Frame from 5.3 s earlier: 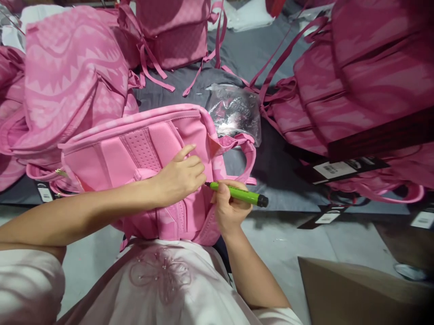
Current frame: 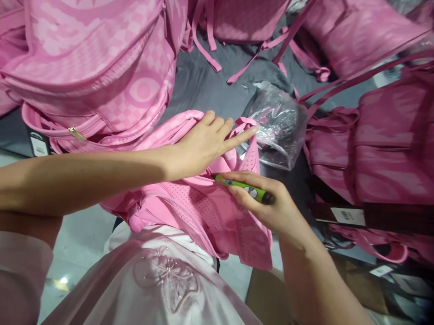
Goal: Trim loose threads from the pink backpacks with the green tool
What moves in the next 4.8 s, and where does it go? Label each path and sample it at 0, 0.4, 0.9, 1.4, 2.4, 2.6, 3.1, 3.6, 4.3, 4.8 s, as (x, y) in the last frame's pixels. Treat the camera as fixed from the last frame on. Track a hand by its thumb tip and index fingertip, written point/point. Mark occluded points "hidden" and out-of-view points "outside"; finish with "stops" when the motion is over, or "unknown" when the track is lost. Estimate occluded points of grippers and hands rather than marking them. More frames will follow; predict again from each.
green thread trimming tool: (245, 189) (234, 179) (231, 186) (217, 182) (213, 181) (218, 187) (214, 185) (204, 179) (205, 177) (205, 175)
pink patterned backpack: (200, 199) (199, 193) (194, 197) (190, 195) (190, 196) (191, 198) (195, 200) (199, 201) (204, 201) (206, 197)
left hand: (211, 154)/(256, 127) (218, 160)/(253, 125) (201, 150)/(229, 116) (198, 147)/(228, 119) (196, 151)/(229, 119) (185, 154)/(228, 120) (178, 149)/(222, 117) (169, 149)/(222, 117) (167, 147)/(220, 117) (165, 140)/(214, 105)
right hand: (226, 185)/(217, 177) (221, 177)/(212, 171) (214, 180)/(208, 170) (202, 176)/(198, 168) (201, 176)/(197, 166) (204, 179)/(200, 170) (200, 179)/(195, 170) (191, 173)/(189, 161) (192, 171)/(189, 159) (192, 168)/(190, 158)

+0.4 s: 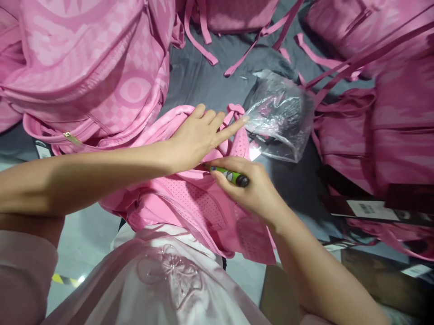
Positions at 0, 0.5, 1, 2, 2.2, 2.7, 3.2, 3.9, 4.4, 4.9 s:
green thread trimming tool: (229, 176) (226, 183) (211, 179) (208, 179) (212, 185) (209, 183) (198, 177) (199, 174) (199, 172) (189, 167)
pink patterned backpack: (197, 191) (191, 196) (187, 195) (187, 195) (188, 197) (192, 199) (196, 200) (201, 199) (203, 196) (199, 194)
left hand: (214, 157)/(248, 118) (196, 148)/(222, 111) (193, 146)/(221, 114) (191, 149)/(222, 114) (179, 153)/(220, 115) (172, 148)/(214, 113) (163, 149)/(214, 112) (161, 147)/(213, 113) (159, 140)/(205, 101) (160, 138)/(204, 103)
right hand: (216, 174)/(208, 169) (208, 177)/(201, 167) (196, 174)/(192, 166) (195, 174)/(191, 165) (199, 177)/(195, 168) (194, 177)/(189, 168) (185, 172)/(182, 160) (185, 169)/(182, 158) (185, 166)/(183, 157) (178, 165)/(175, 153)

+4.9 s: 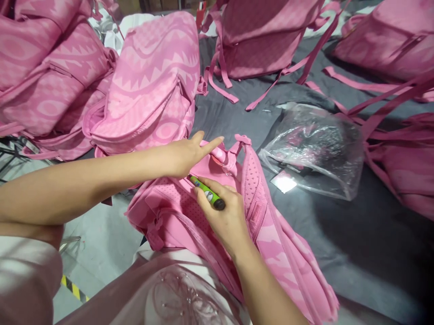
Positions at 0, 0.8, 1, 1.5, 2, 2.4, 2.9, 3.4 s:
green thread trimming tool: (207, 192) (201, 192) (203, 192) (304, 180) (325, 196) (344, 209) (343, 194) (225, 189)
pink patterned backpack: (217, 221) (209, 224) (201, 225) (197, 221) (200, 219) (200, 219) (211, 229) (200, 234)
small black and pink tag: (283, 181) (283, 181) (283, 181) (289, 177) (302, 186) (312, 194) (290, 181) (206, 186)
left hand: (183, 166)/(223, 139) (185, 166)/(220, 141) (187, 164)/(219, 140) (183, 165)/(218, 142) (186, 163)/(218, 140) (185, 162)/(218, 141) (184, 163)/(220, 141) (186, 165)/(208, 137)
right hand: (197, 190)/(195, 179) (195, 189)/(191, 178) (195, 187)/(190, 179) (284, 179)/(301, 181) unknown

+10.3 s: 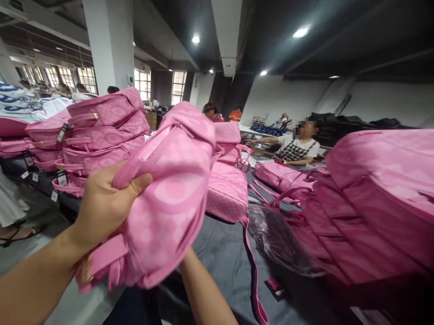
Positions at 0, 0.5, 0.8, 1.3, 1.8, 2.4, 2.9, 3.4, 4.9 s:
green thread trimming tool: (233, 233) (237, 249) (240, 263) (231, 267) (233, 267) (236, 267) (251, 274) (245, 270) (261, 278)
pink patterned backpack: (163, 199) (191, 249) (183, 266) (176, 256) (194, 248) (178, 252) (187, 237) (190, 231) (183, 258)
left hand: (148, 173)/(133, 187) (134, 233)/(135, 233) (185, 262)/(195, 256) (220, 247)/(214, 242) (225, 241)/(224, 231) (209, 248)/(212, 237) (213, 250)/(217, 243) (219, 250)/(216, 249) (217, 246)/(217, 240)

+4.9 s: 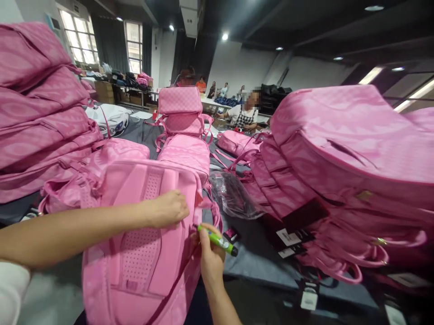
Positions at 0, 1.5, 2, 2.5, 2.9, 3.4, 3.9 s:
green thread trimming tool: (218, 240) (173, 230) (169, 230) (165, 222) (161, 223) (155, 221) (155, 224)
pink patterned backpack: (144, 244) (152, 248) (150, 251) (149, 249) (149, 247) (144, 245) (141, 244)
left hand: (180, 221)/(179, 215) (156, 220)/(171, 189) (156, 217)/(172, 191) (150, 206)/(165, 187) (151, 207)/(164, 189) stops
right hand: (202, 224)/(200, 225) (162, 227)/(166, 218) (162, 231)/(161, 221) (159, 224)/(154, 219) (155, 223)/(151, 219) stops

